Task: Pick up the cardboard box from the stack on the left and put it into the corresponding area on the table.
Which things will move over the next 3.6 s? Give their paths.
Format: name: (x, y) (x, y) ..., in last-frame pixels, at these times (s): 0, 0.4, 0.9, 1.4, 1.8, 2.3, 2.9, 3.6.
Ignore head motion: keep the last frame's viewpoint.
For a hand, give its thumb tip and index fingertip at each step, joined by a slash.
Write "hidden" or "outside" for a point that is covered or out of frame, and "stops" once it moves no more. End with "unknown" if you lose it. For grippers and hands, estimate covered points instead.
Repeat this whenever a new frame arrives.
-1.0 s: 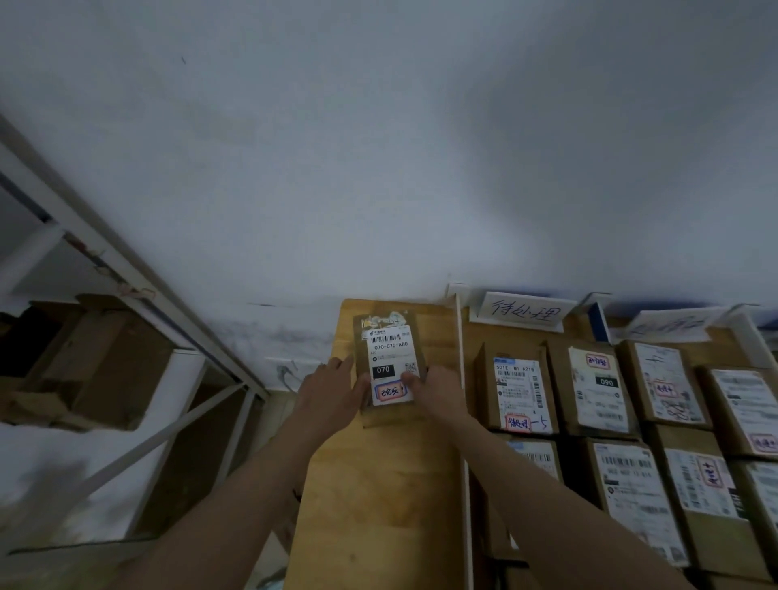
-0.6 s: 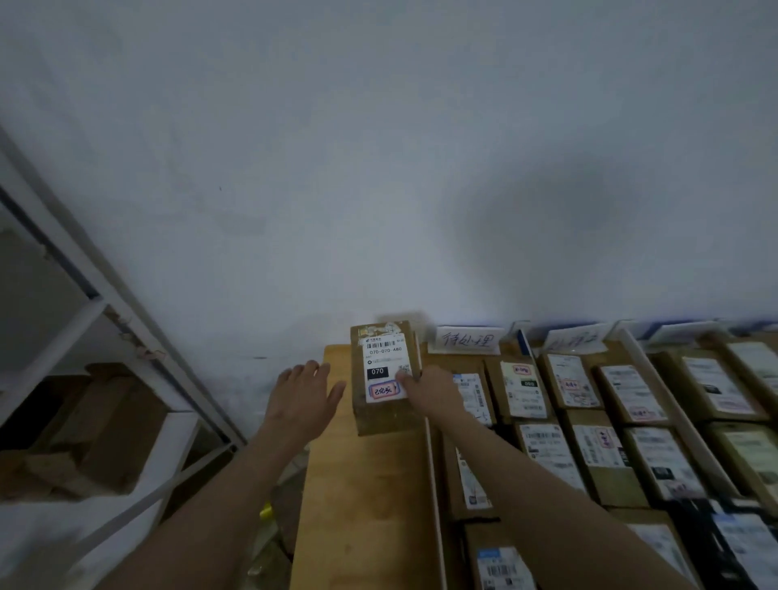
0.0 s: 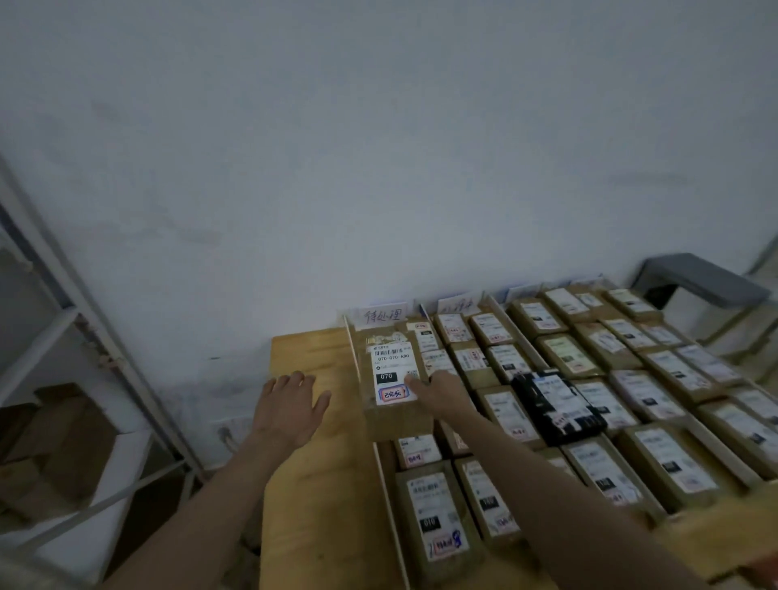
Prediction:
cardboard box with white 070 shipping label: (393, 378) (495, 407) (658, 441) outside (772, 460) (761, 449) (729, 438) (711, 440)
left hand: (327, 389)/(314, 376) (422, 409)/(405, 394) (586, 441)/(554, 423) (719, 458)/(679, 440) (709, 453)/(679, 448) (696, 457)/(678, 464) (690, 448)/(671, 457) (701, 459)/(671, 445)
right hand: (407, 374)/(419, 398) (515, 406)/(529, 434) (683, 440)/(693, 467) outside outside outside (748, 432)/(756, 450) (740, 452)/(738, 449)

